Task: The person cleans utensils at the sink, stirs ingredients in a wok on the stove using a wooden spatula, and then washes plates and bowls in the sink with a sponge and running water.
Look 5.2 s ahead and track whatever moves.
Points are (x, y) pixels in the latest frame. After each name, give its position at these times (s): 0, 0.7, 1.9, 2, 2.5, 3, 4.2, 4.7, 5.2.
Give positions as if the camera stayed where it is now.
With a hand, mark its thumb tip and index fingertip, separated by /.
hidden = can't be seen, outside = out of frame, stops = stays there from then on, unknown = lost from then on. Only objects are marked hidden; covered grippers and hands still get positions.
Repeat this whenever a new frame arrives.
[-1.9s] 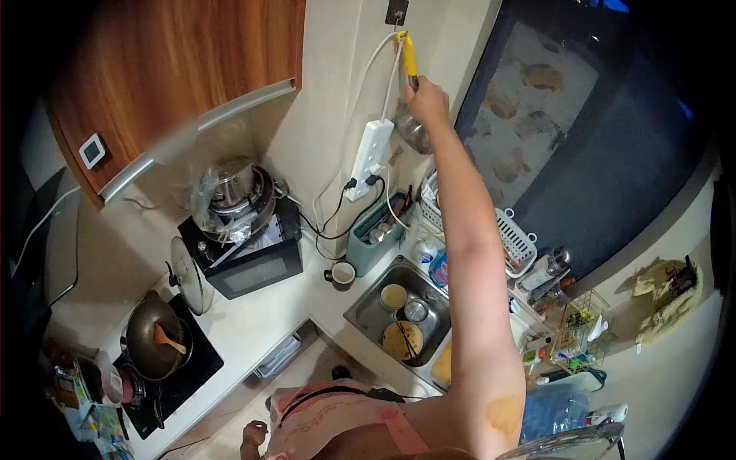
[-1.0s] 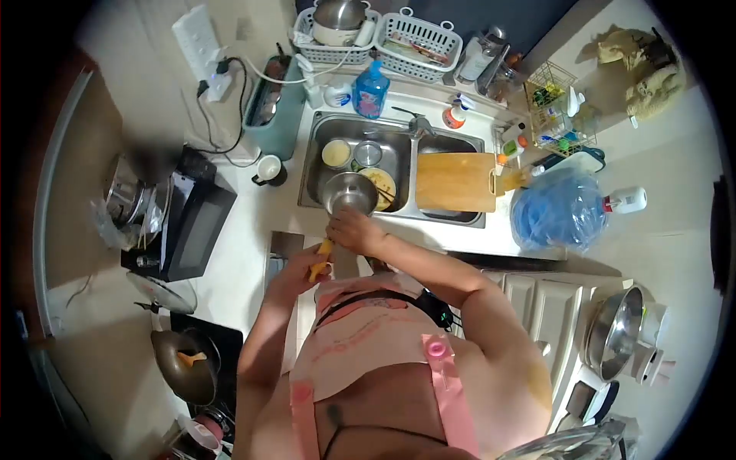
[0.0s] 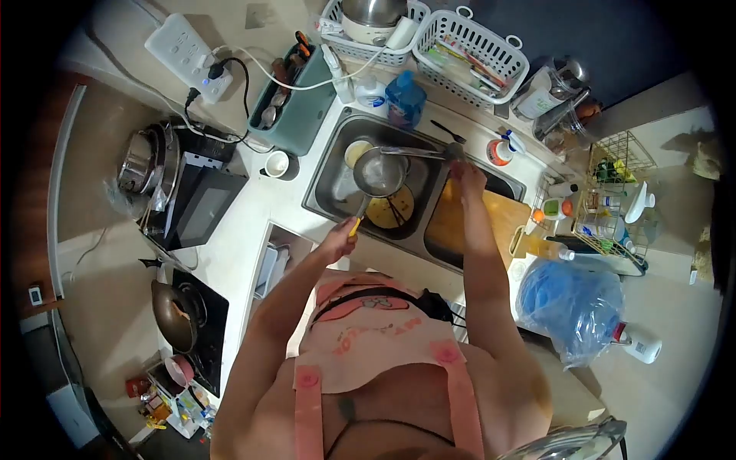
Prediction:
steel saucepan with yellow handle: (378, 172) (378, 164) (383, 175) (382, 175) (370, 176) (313, 213) (155, 330) (134, 334) (136, 322)
left hand: (354, 217)/(361, 221) (357, 213)/(360, 219) (360, 222)/(365, 226) (359, 223)/(365, 226) (355, 225)/(361, 226) (318, 261)/(329, 260) (344, 409)/(345, 410) (303, 386)/(305, 384) (279, 378)/(280, 376)
right hand: (465, 161)/(458, 160) (465, 160)/(457, 165) (464, 160)/(456, 165) (464, 160)/(456, 165) (465, 164)/(459, 162) (326, 247)/(329, 253) (172, 334)/(175, 330) (154, 329)/(147, 323) (157, 326)/(159, 325)

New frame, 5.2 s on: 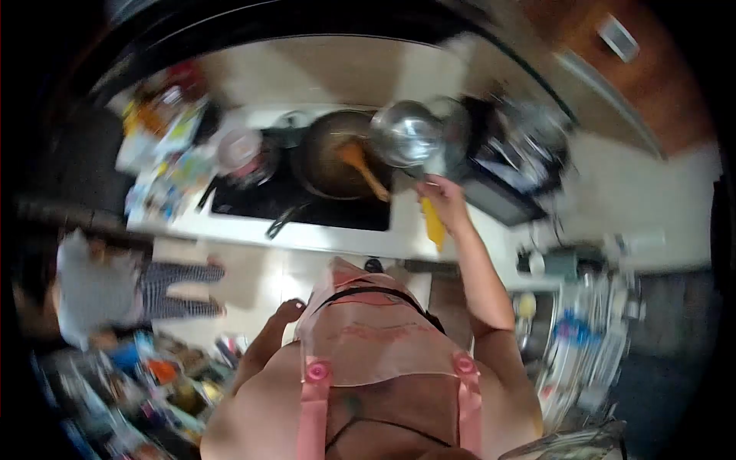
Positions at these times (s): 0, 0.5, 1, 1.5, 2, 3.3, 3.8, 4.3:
steel saucepan with yellow handle: (406, 135) (500, 288) (524, 342) (537, 339) (544, 336) (531, 327) (538, 287) (422, 178)
left hand: (305, 307)/(303, 304) (310, 282)/(308, 284) (501, 344)/(494, 347) (520, 356)/(515, 354) (526, 350)/(523, 346) (509, 343)/(507, 338) (509, 340)/(513, 319) (356, 303)/(352, 297)
right hand: (421, 185)/(419, 187) (485, 328)/(480, 326) (515, 355)/(509, 352) (528, 359)/(528, 358) (551, 379)/(551, 376) (530, 363)/(521, 362) (522, 320)/(514, 316) (422, 228)/(415, 230)

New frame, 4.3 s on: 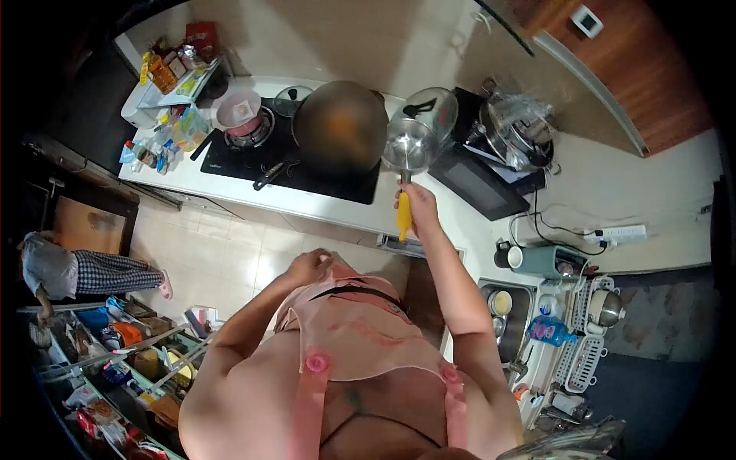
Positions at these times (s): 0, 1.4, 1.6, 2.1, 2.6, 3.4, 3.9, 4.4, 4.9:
steel saucepan with yellow handle: (408, 147) (513, 295) (563, 330) (666, 271) (650, 263) stops
blue dish soap bottle: (550, 330) (550, 330) (550, 330) (550, 330) (550, 330) (558, 330) (484, 266) (337, 192) (335, 188)
left hand: (331, 260)/(328, 255) (336, 263)/(334, 261) (364, 269)/(362, 266) (382, 279)/(377, 276) (376, 282)/(372, 280) (369, 282)/(365, 277) (431, 252)/(432, 242) (311, 182)/(337, 195) (308, 170)/(335, 187)
right hand: (404, 184)/(397, 186) (536, 315)/(535, 300) (586, 322)/(590, 322) (688, 249)/(688, 252) (670, 259)/(679, 257) (580, 332)/(584, 332) (523, 260)/(529, 256) (331, 128)/(350, 134) (322, 122)/(337, 128)

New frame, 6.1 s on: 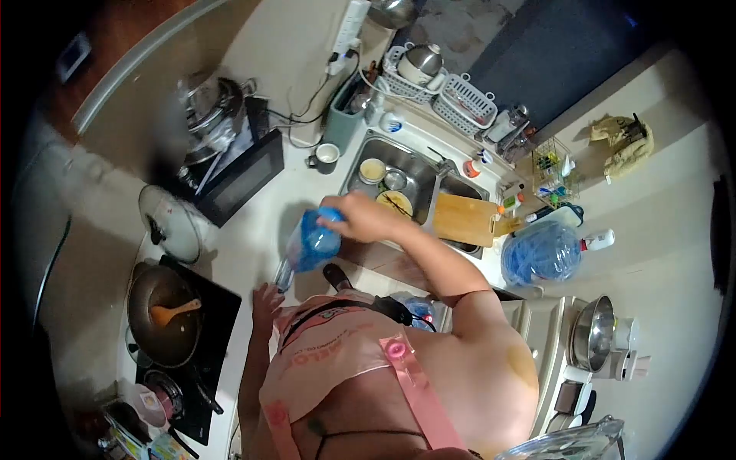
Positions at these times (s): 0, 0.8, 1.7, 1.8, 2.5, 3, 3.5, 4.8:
blue dish soap bottle: (315, 238) (428, 122) (420, 126) stops
left hand: (254, 291)/(269, 284) (275, 315)/(278, 323) (261, 348)/(265, 354) (256, 355)/(260, 360) (202, 388)/(205, 393) (203, 362)/(208, 368) (200, 360)/(207, 365) unknown
right hand: (323, 224)/(328, 216) (439, 109)/(434, 105) (431, 112)/(426, 108) (430, 115)/(425, 107) (336, 242)/(329, 232) (341, 300)/(335, 292) (332, 302)/(329, 295) (274, 326)/(265, 315)

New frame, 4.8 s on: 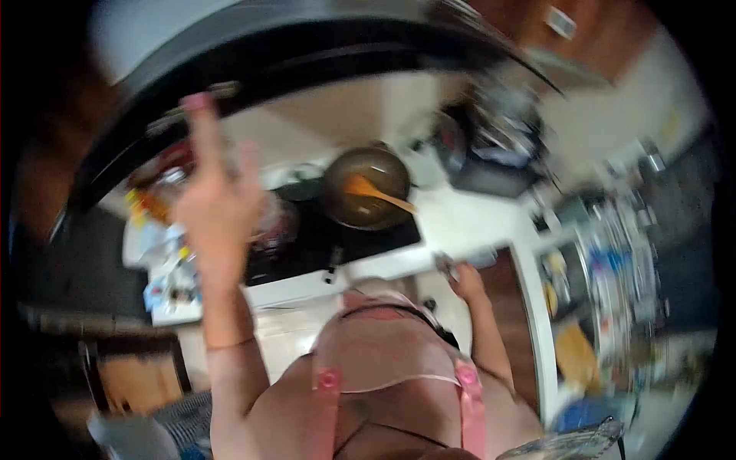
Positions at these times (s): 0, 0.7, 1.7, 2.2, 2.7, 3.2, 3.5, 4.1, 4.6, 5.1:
pair of dark chopsticks: (547, 302) (547, 302) (551, 297) (560, 279) (594, 265) (607, 267) (607, 267) (573, 283) (569, 293) (569, 282)
left hand: (248, 140)/(202, 95) (464, 273)/(466, 253) (562, 284)/(560, 280) (571, 278)/(567, 284) (606, 261)/(604, 270) (618, 264)/(618, 272) (616, 265)/(616, 273) (582, 283)/(578, 287) (574, 289)/(570, 294) (577, 282)/(571, 286)
right hand: (451, 277)/(453, 266) (502, 327)/(504, 323) (554, 304)/(553, 305) (580, 282)/(577, 286) (631, 252)/(624, 251) (631, 254)/(625, 253) (633, 259)/(626, 254) (596, 279)/(593, 278) (595, 293)/(590, 291) (605, 309)/(601, 306)

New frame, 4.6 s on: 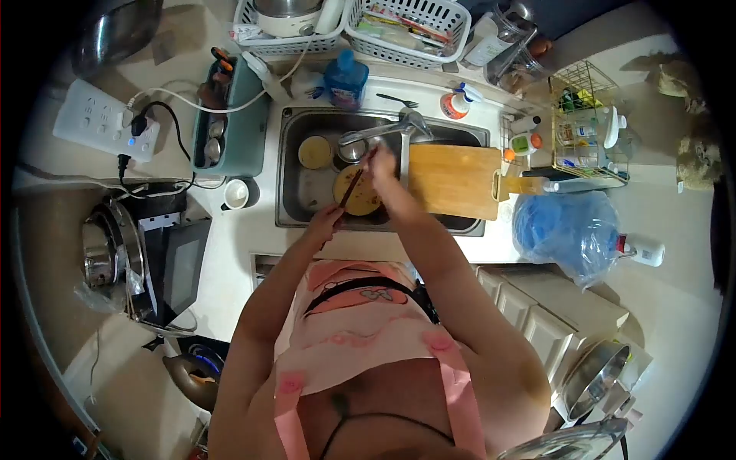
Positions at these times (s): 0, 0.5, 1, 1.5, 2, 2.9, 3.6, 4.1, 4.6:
pair of dark chopsticks: (352, 187) (336, 180) (329, 170) (350, 186) (351, 201) (342, 207) (346, 202) (352, 202) (345, 204)
left hand: (340, 209)/(346, 212) (334, 193)/(337, 202) (327, 189)/(330, 196) (340, 204)/(347, 207) (347, 203)/(352, 208) (342, 203)/(347, 208) (337, 210)/(341, 214) (341, 216)/(341, 222) (339, 212)/(338, 216)
right hand: (378, 142)/(370, 151) (422, 120)/(411, 128) (345, 132)/(342, 140) (378, 153)/(368, 158) (356, 172)/(348, 175) (357, 162)/(351, 166) (361, 171)/(357, 179) (370, 167)/(363, 173) (353, 177)/(349, 181)

